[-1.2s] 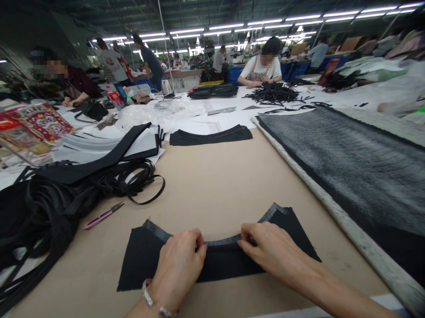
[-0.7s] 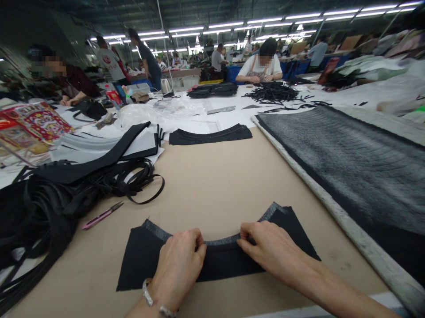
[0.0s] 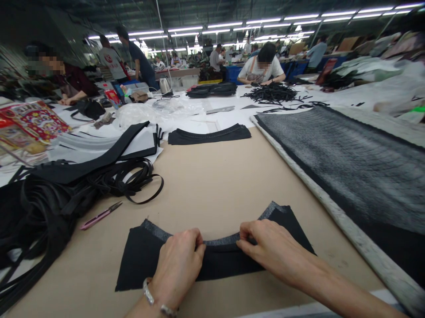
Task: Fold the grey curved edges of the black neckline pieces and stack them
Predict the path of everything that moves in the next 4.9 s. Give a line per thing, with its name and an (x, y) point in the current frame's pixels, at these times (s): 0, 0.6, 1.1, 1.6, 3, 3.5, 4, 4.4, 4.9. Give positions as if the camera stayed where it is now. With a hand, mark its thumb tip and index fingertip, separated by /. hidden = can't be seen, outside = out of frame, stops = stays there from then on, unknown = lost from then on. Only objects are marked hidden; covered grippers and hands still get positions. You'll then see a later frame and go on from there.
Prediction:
black neckline piece with grey curved edge: (219, 260) (220, 259) (220, 259) (239, 258) (256, 248) (258, 247) (253, 253) (220, 258) (211, 266)
thin black strip: (220, 248) (220, 247) (221, 247) (234, 245) (246, 239) (248, 239) (244, 239) (223, 246) (212, 250)
left hand: (200, 245)/(202, 250) (199, 245)/(201, 252) (200, 245)/(202, 251) (206, 265)/(237, 252) (232, 253)/(247, 245) unknown
right hand: (244, 240)/(246, 248) (242, 236)/(248, 247) (241, 237)/(246, 244) (243, 240)/(246, 238) (273, 220)/(277, 213) (282, 212)/(276, 213) (277, 211)/(276, 214) (256, 233)/(242, 234) (232, 265)/(208, 257)

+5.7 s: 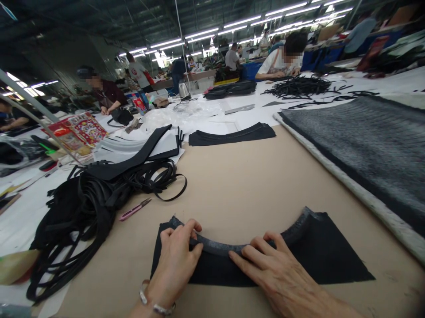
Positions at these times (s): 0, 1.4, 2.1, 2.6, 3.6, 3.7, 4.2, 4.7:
black neckline piece with grey curved edge: (239, 268) (249, 263) (248, 260) (249, 261) (250, 262) (249, 262) (245, 262) (243, 263)
thin black strip: (236, 255) (253, 250) (253, 249) (253, 250) (253, 250) (252, 249) (250, 251) (247, 251)
left hand: (197, 244)/(202, 235) (178, 230)/(181, 221) (175, 229)/(179, 217) (172, 228)/(175, 216) (171, 226)/(175, 221) (169, 234)/(180, 228) (165, 223)/(176, 209) (174, 228)/(179, 228)
right hand: (248, 273)/(230, 254) (218, 264)/(206, 247) (216, 262)/(206, 247) (217, 262)/(207, 249) (215, 260)/(207, 253) (216, 259)/(206, 253) (206, 251)/(200, 243) (189, 235)/(186, 234)

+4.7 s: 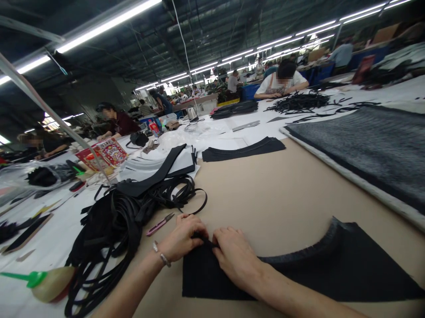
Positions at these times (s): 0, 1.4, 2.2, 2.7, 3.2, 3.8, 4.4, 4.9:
black neckline piece with grey curved edge: (278, 276) (274, 277) (275, 275) (277, 277) (276, 285) stops
left hand: (202, 241)/(207, 242) (189, 255)/(208, 249) (178, 246)/(197, 238) (178, 249)/(198, 240) (216, 261)/(224, 242) (229, 262)/(238, 265) (229, 264)/(244, 264) (232, 278)/(248, 260)
right hand: (217, 248)/(214, 248) (219, 259)/(213, 256) (220, 259)/(208, 247) (220, 259)/(208, 246) (235, 267)/(231, 252) (253, 266)/(247, 267) (259, 267)/(250, 269) (275, 269)/(269, 278)

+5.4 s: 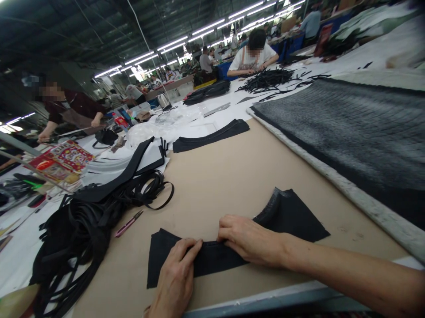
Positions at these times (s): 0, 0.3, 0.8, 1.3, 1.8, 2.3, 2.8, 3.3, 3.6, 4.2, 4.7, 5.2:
black neckline piece with grey curved edge: (222, 256) (222, 257) (225, 257) (228, 263) (233, 262) (237, 262) (229, 271) (236, 277) (239, 274) (242, 273) (239, 273) (234, 270)
left hand: (188, 258)/(204, 242) (197, 256)/(213, 240) (199, 267)/(216, 241) (201, 260)/(209, 244) (214, 252)/(232, 245) (218, 271)/(232, 245) (203, 279)/(223, 252) (219, 277)/(231, 251) (218, 276)/(232, 250) (219, 279)/(237, 253) (231, 277)/(244, 255) (240, 264)/(246, 244)
right hand: (228, 241)/(222, 248) (227, 240)/(225, 250) (225, 241)/(221, 249) (227, 251)/(221, 245) (241, 245)/(234, 246) (245, 245)/(243, 253) (241, 252)/(239, 263) (241, 254)/(238, 262) (250, 256)/(249, 263) (256, 257)/(256, 263) (256, 258)/(256, 263) (260, 257)/(258, 255)

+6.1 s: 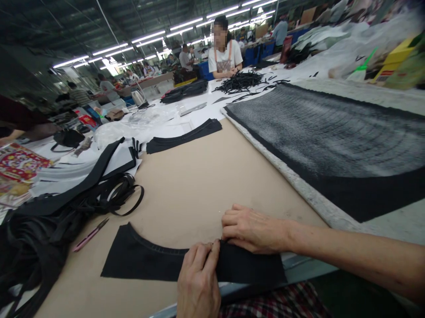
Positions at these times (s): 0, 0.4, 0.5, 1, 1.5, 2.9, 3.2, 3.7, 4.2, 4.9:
black neckline piece with grey curved edge: (196, 265) (196, 265) (196, 265) (197, 265) (196, 265) (204, 264) (203, 263) (207, 262) stops
left hand: (210, 262)/(221, 240) (213, 262)/(224, 240) (212, 262)/(224, 240) (217, 262)/(229, 240) (223, 257)/(233, 238) (235, 244)/(243, 226) (237, 245)/(247, 227) (240, 242)/(248, 228) (238, 242)/(249, 224) (239, 246)/(252, 224)
right hand: (231, 243)/(232, 244) (237, 239)/(239, 241) (238, 239)/(240, 241) (239, 239)/(241, 241) (241, 239)/(241, 234) (254, 230)/(249, 225) (255, 229)/(253, 227) (255, 229)/(256, 226) (261, 222)/(257, 225) (272, 218)/(260, 223)

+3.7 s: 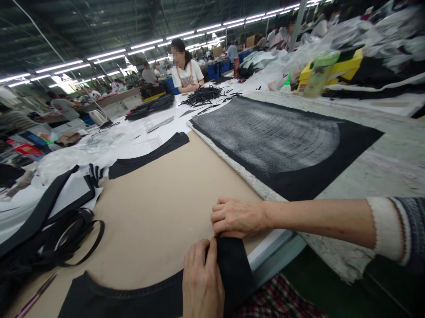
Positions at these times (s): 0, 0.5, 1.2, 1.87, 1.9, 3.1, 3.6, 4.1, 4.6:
black neckline piece with grey curved edge: (174, 293) (175, 292) (177, 289) (179, 287) (179, 287) (186, 280) stops
left hand: (209, 258)/(215, 239) (209, 257)/(217, 235) (210, 261)/(219, 234) (211, 262)/(221, 233) (211, 262)/(221, 232) (213, 256)/(226, 230) (212, 252)/(223, 227) (212, 249)/(223, 225) (210, 241)/(224, 220)
right hand: (221, 239)/(222, 236) (225, 230)/(223, 234) (234, 224)/(225, 231) (243, 232)/(223, 227) (244, 231)/(225, 227) (248, 236)/(231, 229) stops

